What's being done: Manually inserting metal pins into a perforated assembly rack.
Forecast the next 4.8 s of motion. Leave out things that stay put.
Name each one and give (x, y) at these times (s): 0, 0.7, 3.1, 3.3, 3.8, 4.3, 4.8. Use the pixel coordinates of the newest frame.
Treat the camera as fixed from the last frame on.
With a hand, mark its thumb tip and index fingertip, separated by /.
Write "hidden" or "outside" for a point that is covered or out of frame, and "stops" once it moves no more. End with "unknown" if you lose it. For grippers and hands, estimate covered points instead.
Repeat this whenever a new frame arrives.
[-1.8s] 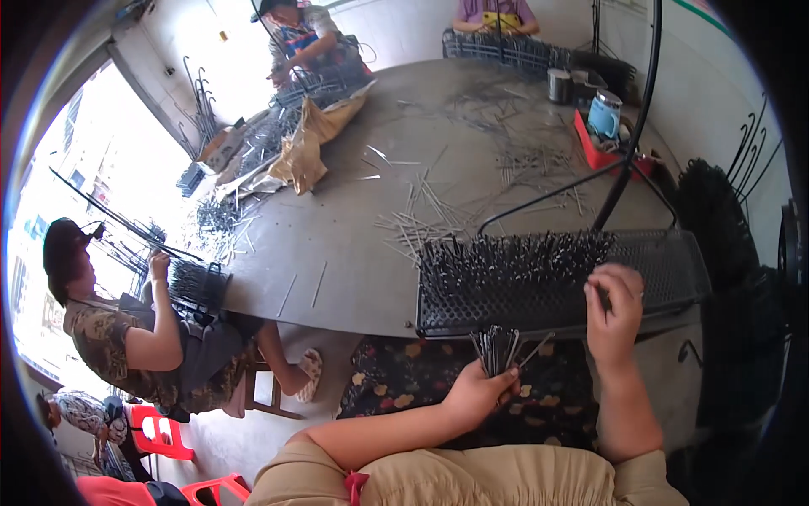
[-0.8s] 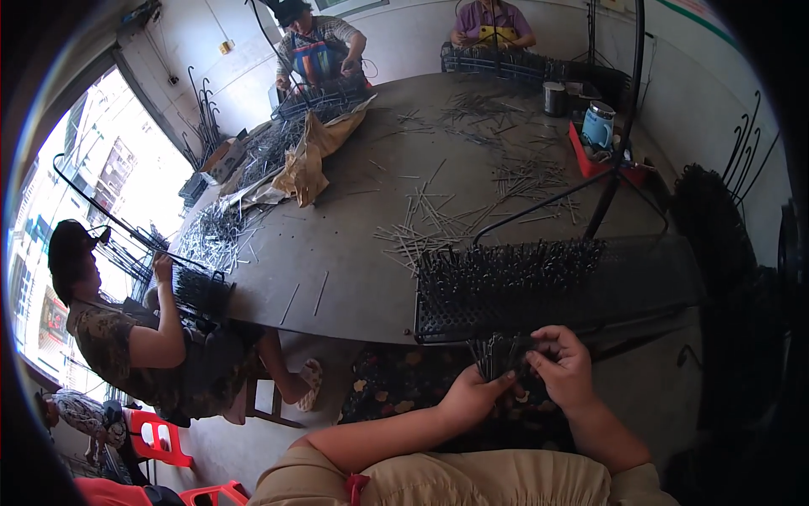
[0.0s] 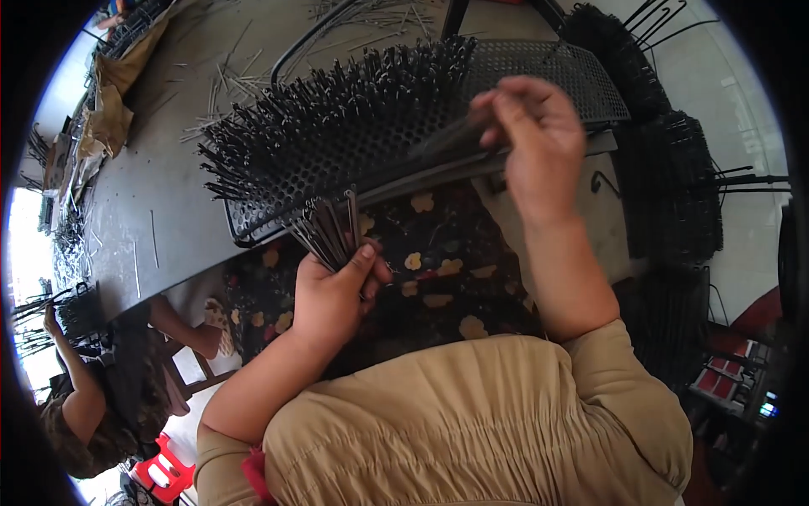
bundle of metal pins: (331, 234) (336, 232) (348, 238) (346, 235) (272, 252) (240, 267) (237, 266)
small bunch of metal pins: (453, 134) (491, 83) (485, 73) hidden hidden hidden hidden
metal pin: hidden hidden (392, 227) (391, 223) (309, 218) (200, 193) hidden
left hand: (368, 243)/(376, 247) (370, 243)/(379, 248) (375, 249)/(385, 249) (376, 247)/(385, 248) (294, 259)/(308, 257) (260, 275)/(270, 264) (258, 274)/(267, 262)
right hand: (505, 94)/(497, 84) (543, 59)/(538, 45) (484, 72)/(502, 46) (463, 73)/(459, 64) (309, 195)/(307, 162) (204, 185)/(192, 169) (253, 249)/(245, 228)

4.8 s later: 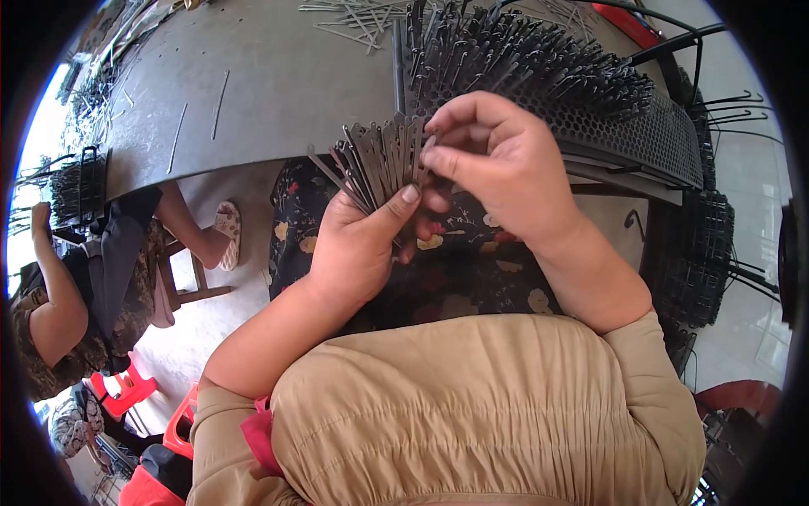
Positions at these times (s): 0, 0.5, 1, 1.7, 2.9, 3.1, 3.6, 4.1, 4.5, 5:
bundle of metal pins: (379, 164) (369, 162) (379, 166) (394, 167) (405, 159) (417, 152) (417, 150) (421, 146) (411, 147) (405, 150)
metal pin: (426, 157) (438, 89) hidden hidden hidden hidden hidden hidden hidden hidden
metal pin: hidden (419, 157) (498, 61) hidden hidden hidden hidden hidden hidden hidden
metal pin: hidden hidden hidden hidden (466, 147) (533, 70) hidden hidden hidden hidden
small bunch of metal pins: hidden hidden hidden hidden hidden hidden (465, 141) (487, 139) (531, 71) (538, 81)
left hand: (411, 184)/(423, 174) (403, 183)/(408, 175) (414, 187)/(419, 168) (424, 191)/(437, 185) (441, 185)/(447, 175) (447, 184)/(452, 177) (448, 174)/(448, 174) (451, 166)/(458, 167) (439, 170)/(441, 172) (436, 172)/(436, 174)
right hand: (435, 153)/(431, 125) (462, 45)/(476, 54) (507, 45)/(537, 29) (521, 73)/(535, 53) (464, 158)/(470, 158) (519, 82)/(562, 32) (498, 64)/(508, 35) (488, 140)/(477, 125) (556, 62)/(554, 36) (580, 64)/(574, 37)

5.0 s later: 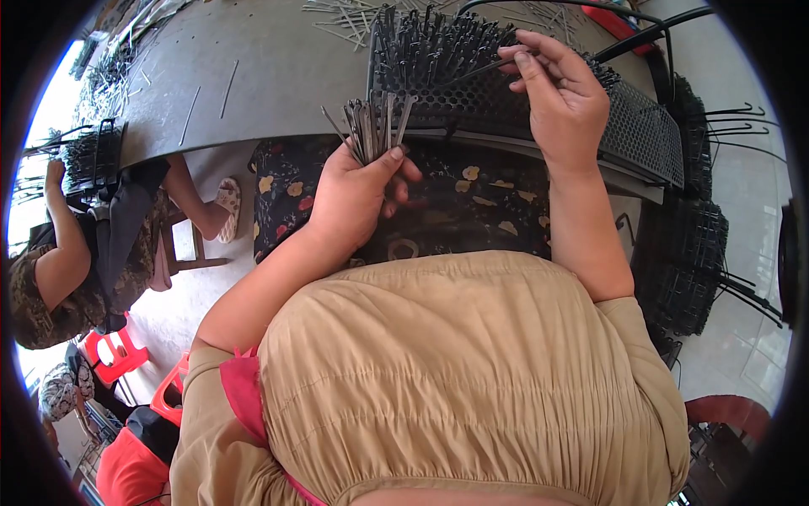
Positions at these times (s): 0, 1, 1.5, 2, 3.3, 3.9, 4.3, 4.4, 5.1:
bundle of metal pins: (372, 130) (368, 128) (372, 127) (370, 126) (389, 115) (390, 122) (397, 129) stops
small bunch of metal pins: (483, 71) (445, 63) (457, 51) hidden hidden hidden hidden hidden hidden
small bunch of metal pins: hidden hidden hidden hidden hidden (419, 114) (509, 68) (501, 59) (487, 51)
left hand: (397, 148)/(398, 151) (397, 147)/(396, 150) (397, 145)/(396, 148) (396, 143)/(396, 149) (403, 141)/(402, 141) (411, 143)/(417, 144) (420, 151)/(426, 151) stops
right hand: (521, 55)/(517, 32) (458, 54)/(453, 25) (457, 50)/(453, 25) (466, 60)/(463, 48) (447, 78)/(423, 61) (418, 126)/(415, 120) (505, 60)/(539, 37) (496, 54)/(536, 35) (487, 51)/(500, 36)

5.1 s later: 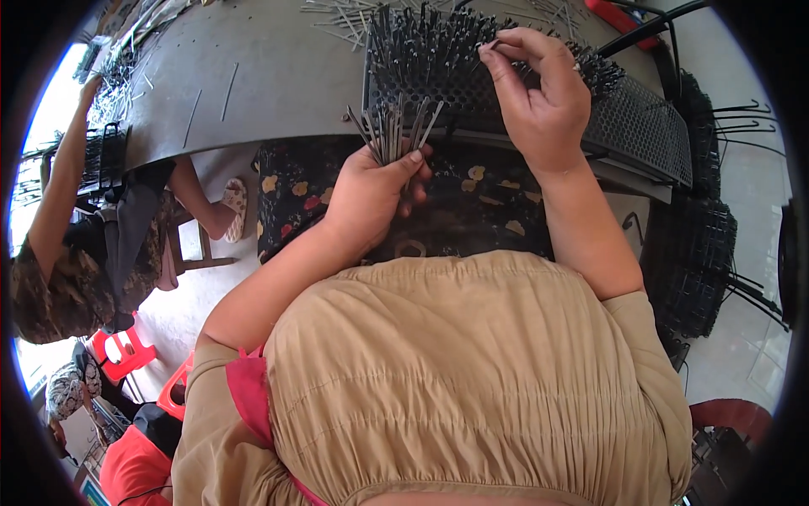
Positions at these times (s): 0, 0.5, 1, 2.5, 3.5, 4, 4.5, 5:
bundle of metal pins: (392, 132) (389, 131) (392, 132) (408, 145) (409, 145) (408, 143) (416, 147) (418, 149)
small bunch of metal pins: (487, 49) (475, 76) hidden hidden hidden hidden hidden hidden
metal pin: hidden hidden hidden hidden (448, 143) (522, 68) hidden hidden
metal pin: hidden hidden hidden hidden hidden hidden (464, 139) (531, 72)
left hand: (418, 152)/(427, 153) (415, 153)/(427, 154) (414, 155)/(421, 156) (429, 166)/(434, 163) (433, 162)/(439, 164) (427, 163)/(432, 165) (438, 163)/(448, 168) (435, 167)/(441, 172)
right hand: (487, 49)/(501, 34) (490, 68)/(497, 58) (466, 66)/(459, 47) (526, 65)/(552, 49) (452, 149)/(450, 139) (517, 69)/(542, 51) (459, 144)/(457, 128) (526, 73)/(564, 54)

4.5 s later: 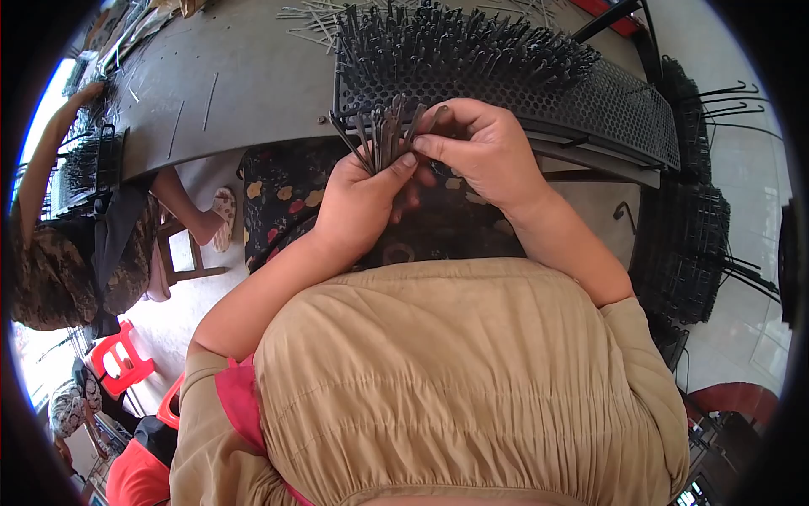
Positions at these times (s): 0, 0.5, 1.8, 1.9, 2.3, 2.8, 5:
bundle of metal pins: (386, 138) (389, 141) (403, 143) (406, 143) (406, 142) (402, 142) (418, 140)
metal pin: (431, 125) (494, 54) hidden hidden hidden hidden hidden
small bunch of metal pins: hidden hidden (530, 72) (531, 73) (516, 68) (496, 62) hidden
left hand: (408, 152)/(419, 157) (406, 158)/(414, 162) (429, 166)/(434, 163) (431, 165)/(435, 163) (434, 164)/(438, 163) (426, 164)/(431, 163) (442, 160)/(450, 165)
right hand: (427, 131)/(424, 115) (490, 56)/(525, 32) (568, 73)/(578, 60) (568, 73)/(579, 60) (544, 62)/(547, 47) (507, 54)/(500, 40) (588, 90)/(604, 81)

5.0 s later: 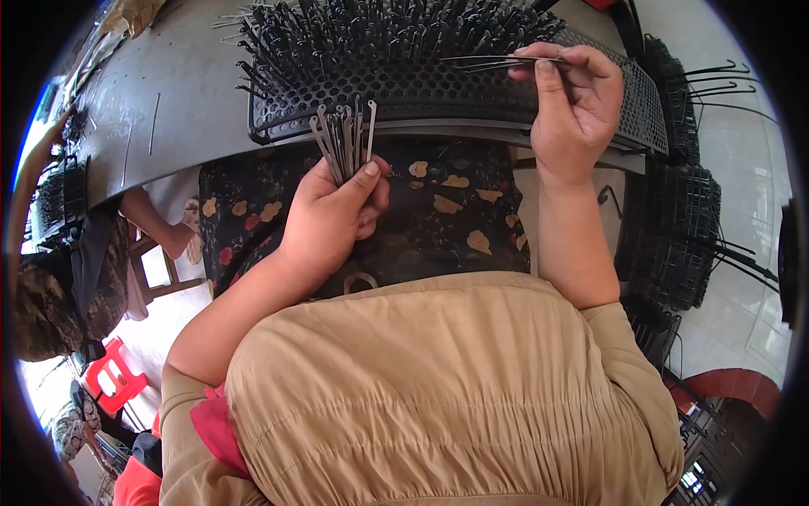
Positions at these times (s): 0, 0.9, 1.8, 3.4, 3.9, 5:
small bunch of metal pins: (499, 62) (487, 45) (479, 40) hidden hidden hidden
right hand: (546, 63)/(566, 50) (545, 35)/(561, 31) (479, 40)/(471, 25) (540, 37)/(539, 19) (473, 50)/(481, 40) (477, 31)/(488, 22)

